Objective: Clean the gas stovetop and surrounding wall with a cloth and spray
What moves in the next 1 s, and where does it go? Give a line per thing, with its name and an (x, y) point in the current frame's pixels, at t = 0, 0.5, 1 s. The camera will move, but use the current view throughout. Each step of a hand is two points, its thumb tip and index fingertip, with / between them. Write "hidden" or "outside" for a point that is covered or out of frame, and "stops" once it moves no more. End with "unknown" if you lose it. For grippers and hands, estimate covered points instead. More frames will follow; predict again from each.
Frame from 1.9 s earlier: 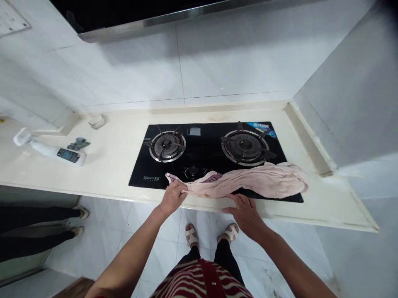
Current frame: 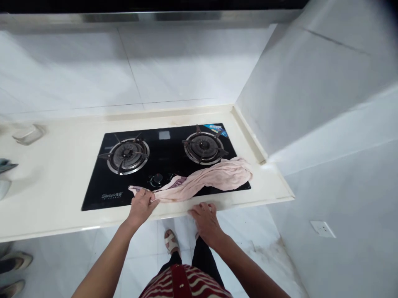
right hand: (195, 216)/(188, 214) (216, 177)/(216, 171) (215, 178)/(217, 173)

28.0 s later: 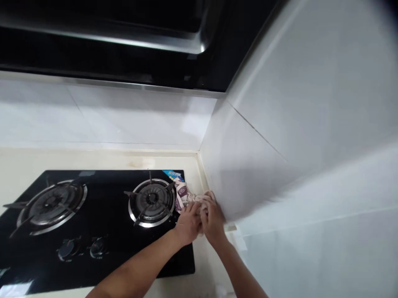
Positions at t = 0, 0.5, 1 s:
pink cloth with purple print: (195, 202) (193, 201) (196, 237)
left hand: (202, 222)/(208, 210) (181, 222)/(189, 215) (188, 244)/(193, 227)
right hand: (203, 209)/(200, 198) (186, 199)/(189, 196) (201, 247)/(200, 231)

